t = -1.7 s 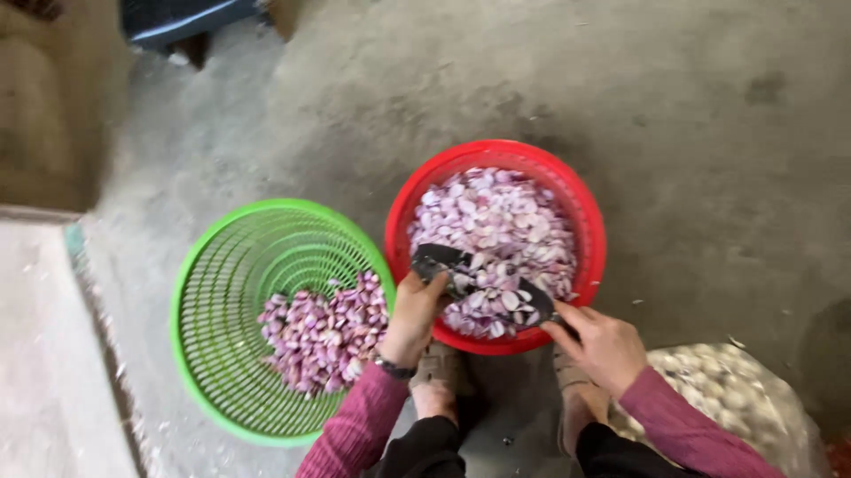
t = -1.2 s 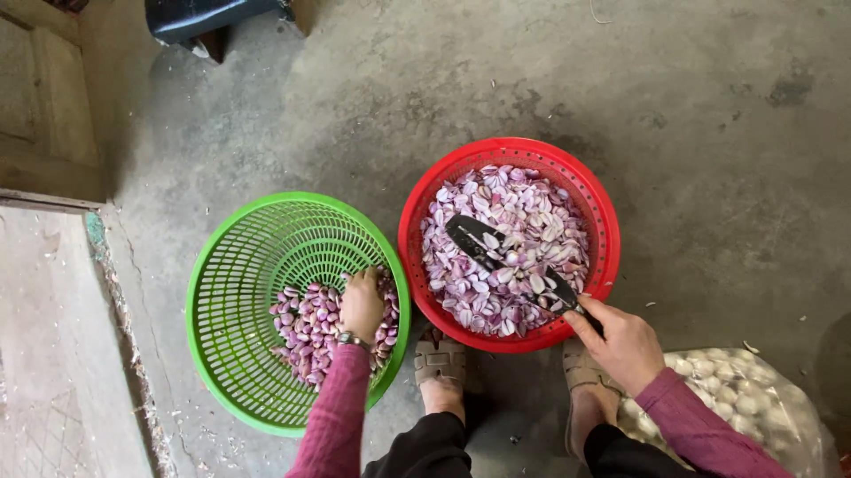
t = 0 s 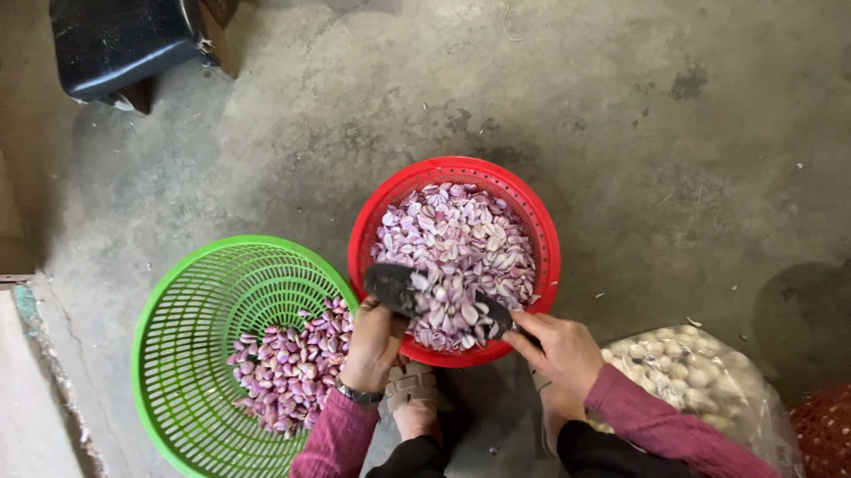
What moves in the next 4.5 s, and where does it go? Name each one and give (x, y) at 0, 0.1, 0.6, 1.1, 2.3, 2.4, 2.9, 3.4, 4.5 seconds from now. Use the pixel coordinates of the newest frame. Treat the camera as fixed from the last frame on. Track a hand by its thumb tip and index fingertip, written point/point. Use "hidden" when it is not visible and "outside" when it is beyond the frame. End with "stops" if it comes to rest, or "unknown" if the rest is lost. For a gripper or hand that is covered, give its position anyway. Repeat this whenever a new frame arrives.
black slicer knife: (445, 296) (448, 285) (448, 294) (464, 289) (453, 296) (446, 295) (455, 290) (449, 290) (468, 279)
left hand: (402, 287)/(402, 281) (401, 289)/(409, 283) (399, 279)/(402, 270) (417, 302)/(407, 274) (336, 303)/(331, 294) (371, 303)/(371, 296) (408, 285)/(405, 273) (418, 294)/(420, 283) (425, 294)/(414, 269)
right hand: (506, 334)/(507, 317) (510, 323)/(510, 306) (508, 329)/(512, 312) (516, 327)/(511, 326) (515, 336)/(517, 319) (513, 337)/(513, 313) (521, 333)/(520, 308) (513, 328)/(515, 310) (523, 325)/(526, 312)

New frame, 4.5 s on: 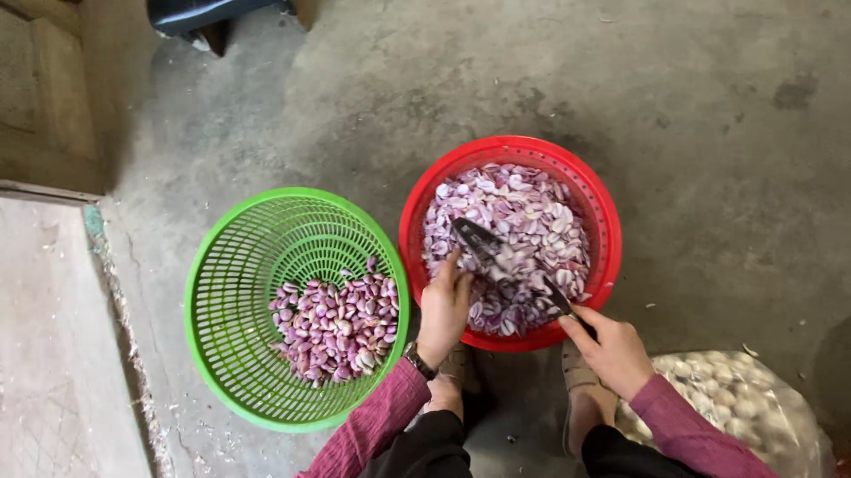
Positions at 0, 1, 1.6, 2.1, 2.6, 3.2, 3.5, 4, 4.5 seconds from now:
black slicer knife: (513, 267) (476, 284) (491, 281) (496, 274) (502, 275) (505, 281) (502, 279) (511, 273) (482, 286)
left hand: (468, 275)/(460, 248) (437, 279)/(430, 259) (457, 279)/(450, 269) (459, 264)/(462, 261) (459, 267)/(451, 264) (467, 271)/(466, 255) (437, 270)/(435, 252) (345, 270)/(342, 269) (441, 276)/(437, 262)
right hand: (564, 323)/(567, 310) (536, 330)/(541, 308) (551, 325)/(554, 310) (554, 323)/(559, 306) (558, 327)/(564, 305) (563, 330)/(570, 310) (564, 331)/(569, 309) (568, 330)/(574, 310) (546, 335)/(554, 309)

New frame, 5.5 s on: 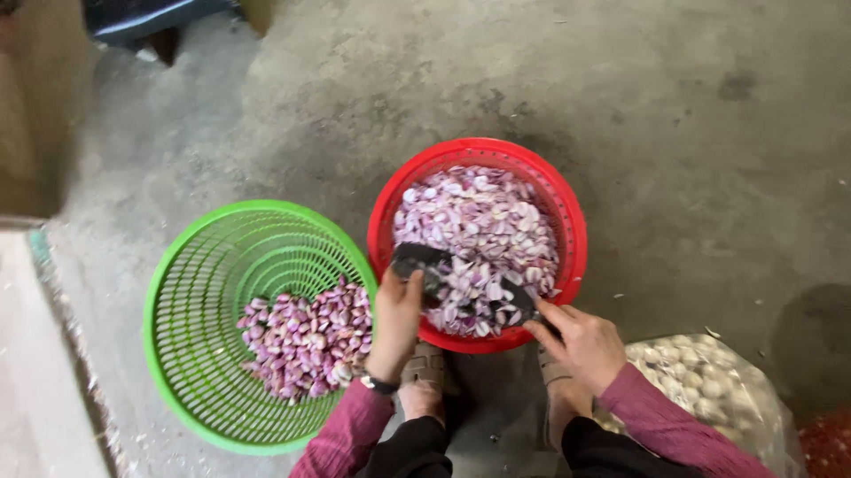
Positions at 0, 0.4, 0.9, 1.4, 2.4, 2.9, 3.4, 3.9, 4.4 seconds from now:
black slicer knife: (468, 280) (494, 260) (457, 283) (456, 283) (486, 267) (474, 277) (451, 289) (457, 275) (462, 286)
left hand: (419, 272)/(414, 260) (340, 269)/(338, 262) (361, 276)/(358, 262) (374, 264)/(406, 245) (404, 283)/(403, 260) (338, 276)/(335, 270) (410, 292)/(407, 276) (421, 284)/(424, 283) (420, 278)/(425, 270)
right hand: (529, 326)/(536, 301) (548, 317)/(553, 298) (523, 333)/(524, 309) (520, 329)/(529, 303) (535, 319)/(531, 315) (532, 330)/(534, 315) (516, 335)/(516, 307) (519, 320)/(521, 303) (521, 327)/(526, 308)

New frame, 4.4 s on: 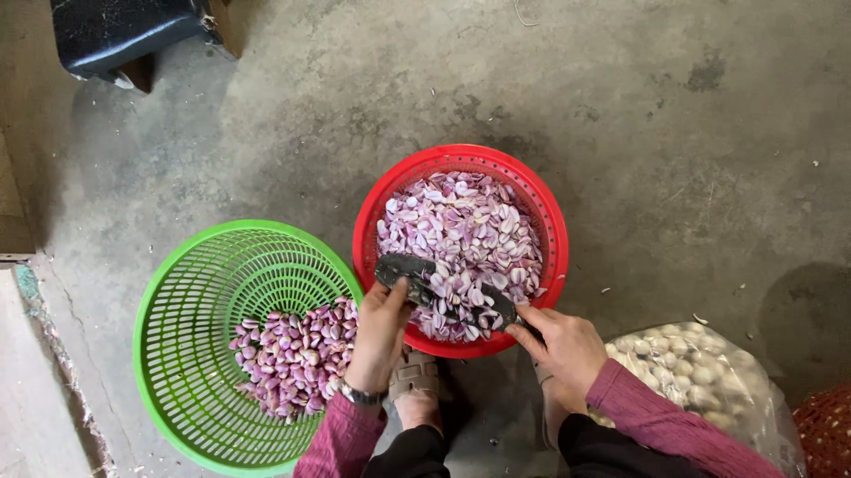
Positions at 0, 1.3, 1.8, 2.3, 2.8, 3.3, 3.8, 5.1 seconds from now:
black slicer knife: (449, 291) (468, 273) (438, 287) (437, 293) (443, 288) (450, 285) (471, 266) (438, 290)
left hand: (406, 286)/(411, 278) (313, 316)/(318, 308) (359, 302)/(359, 286) (394, 292)/(390, 284) (409, 292)/(408, 277) (402, 284)/(403, 278) (409, 293)/(407, 271) (389, 297)/(385, 291)
right hand: (510, 327)/(515, 308) (527, 322)/(529, 308) (503, 330)/(500, 310) (501, 335)/(502, 310) (507, 330)/(510, 309) (511, 323)/(515, 305) (527, 317)/(533, 300) (502, 333)/(508, 305)

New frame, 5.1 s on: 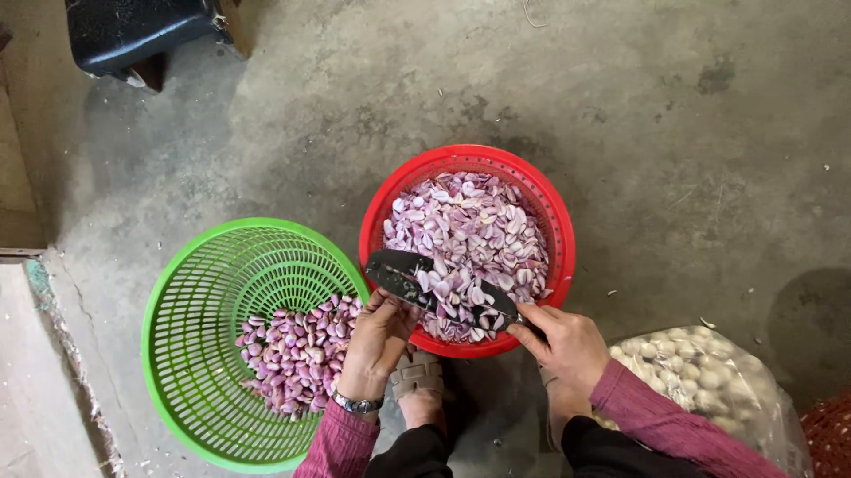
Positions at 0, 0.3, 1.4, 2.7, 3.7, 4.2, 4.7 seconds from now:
left hand: (398, 295)/(395, 289) (411, 294)/(407, 287) (415, 283)/(413, 274) (297, 295)/(287, 288) (410, 289)/(408, 277) (426, 296)/(436, 283) (417, 275)/(415, 261)

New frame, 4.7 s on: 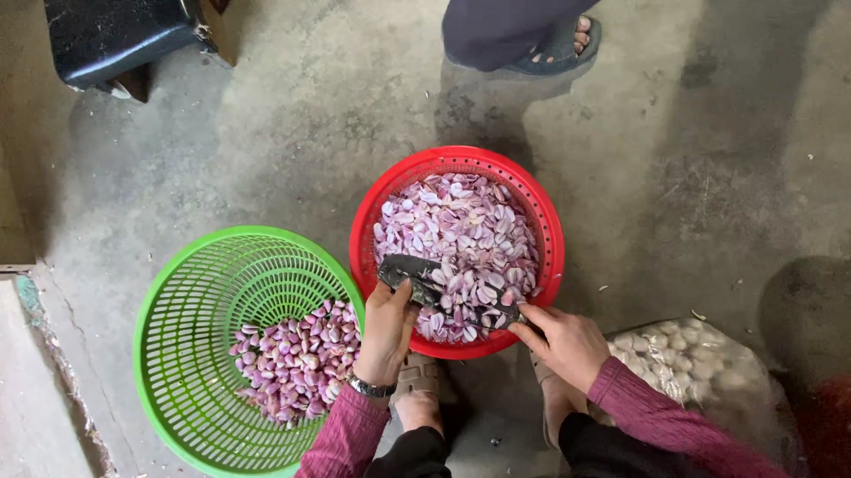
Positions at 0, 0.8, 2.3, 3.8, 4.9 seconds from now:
black slicer knife: (453, 288) (483, 271) (449, 285) (455, 281) (480, 269)
left hand: (410, 278)/(408, 264) (273, 324)/(263, 310) (420, 287)/(420, 278) (410, 272)/(413, 266) (412, 268)/(420, 247)
right hand: (513, 327)/(516, 310) (533, 314)/(530, 311) (513, 319)/(513, 302) (515, 323)/(520, 299) (534, 319)/(535, 305)

